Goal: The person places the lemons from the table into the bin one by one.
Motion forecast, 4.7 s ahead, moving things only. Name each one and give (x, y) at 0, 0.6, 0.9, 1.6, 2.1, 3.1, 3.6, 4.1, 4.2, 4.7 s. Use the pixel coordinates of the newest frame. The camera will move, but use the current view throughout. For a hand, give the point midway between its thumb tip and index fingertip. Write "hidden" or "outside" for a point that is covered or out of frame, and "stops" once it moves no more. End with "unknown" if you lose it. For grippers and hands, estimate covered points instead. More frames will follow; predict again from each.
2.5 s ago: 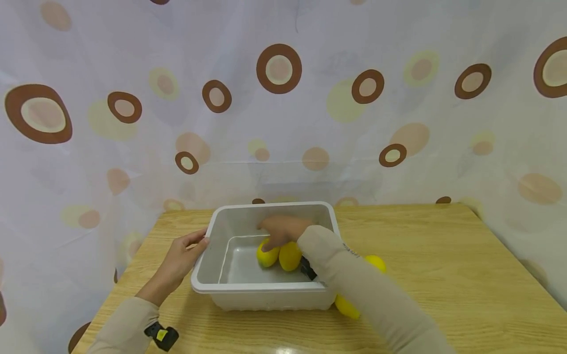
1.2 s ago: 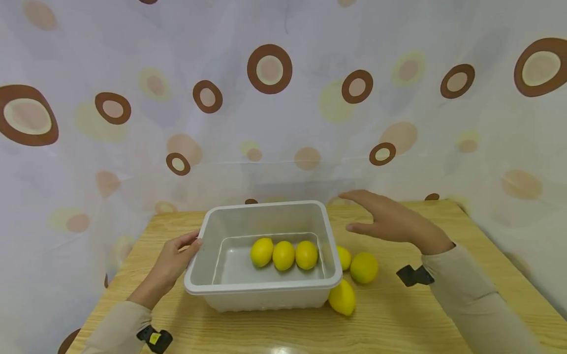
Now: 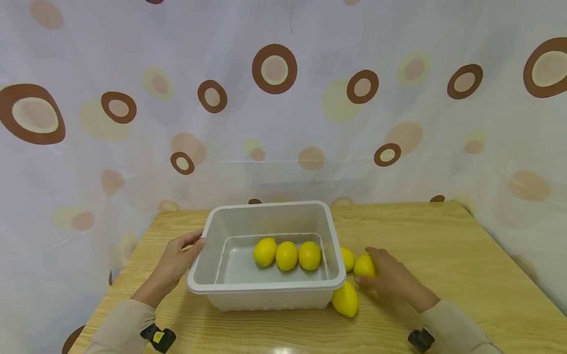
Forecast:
yellow lemon: (366, 268) (366, 268) (368, 269) (385, 256) (370, 223) (278, 215) (253, 229) (249, 236) stops
right hand: (364, 259) (364, 262) (366, 262) (383, 249) (367, 218) (281, 214) (259, 228) (254, 235) stops

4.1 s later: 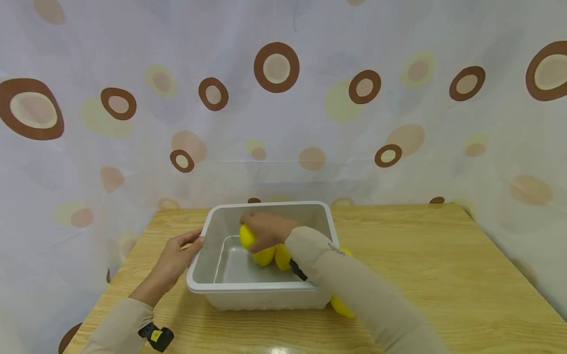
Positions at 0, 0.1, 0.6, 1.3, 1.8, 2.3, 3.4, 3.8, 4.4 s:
yellow lemon: (249, 236) (248, 237) (249, 237) (249, 240) (251, 242) (245, 278) stops
right hand: (253, 234) (252, 235) (249, 235) (249, 239) (249, 241) (254, 243) (250, 243) (240, 229) (270, 194)

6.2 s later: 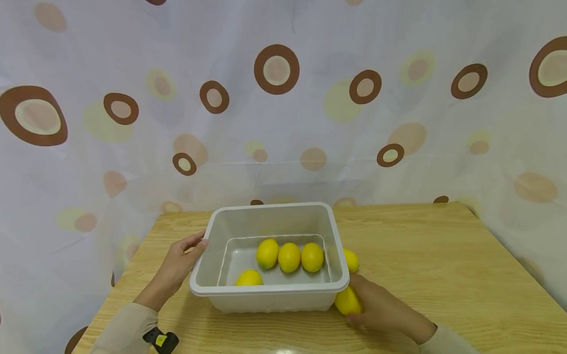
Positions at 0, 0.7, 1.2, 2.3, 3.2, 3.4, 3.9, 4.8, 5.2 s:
yellow lemon: (348, 300) (349, 301) (368, 299) (364, 230) (291, 208) (276, 212) (253, 222) (245, 241) (246, 241)
right hand: (345, 292) (345, 290) (364, 289) (362, 226) (295, 207) (281, 212) (260, 221) (254, 241) (254, 242)

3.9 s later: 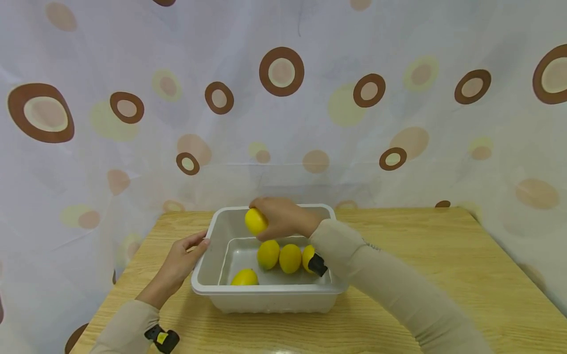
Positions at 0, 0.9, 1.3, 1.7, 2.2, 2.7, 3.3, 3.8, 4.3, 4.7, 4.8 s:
yellow lemon: (256, 222) (247, 241) (248, 241) (249, 242) (242, 258) stops
right hand: (262, 221) (255, 241) (255, 242) (256, 243) (259, 242) (258, 243) (257, 244) (251, 244) (242, 231) (249, 211) (258, 205)

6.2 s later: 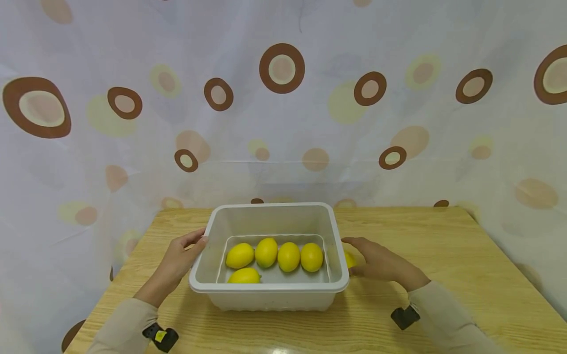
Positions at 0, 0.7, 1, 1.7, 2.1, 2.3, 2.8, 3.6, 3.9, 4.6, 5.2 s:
yellow lemon: (349, 260) (348, 261) (347, 262) (364, 257) (371, 229) (367, 212) (319, 191) (275, 221) (279, 229) (279, 236) (278, 235)
right hand: (348, 251) (336, 258) (337, 257) (364, 253) (369, 227) (362, 211) (319, 193) (281, 222) (286, 231) stops

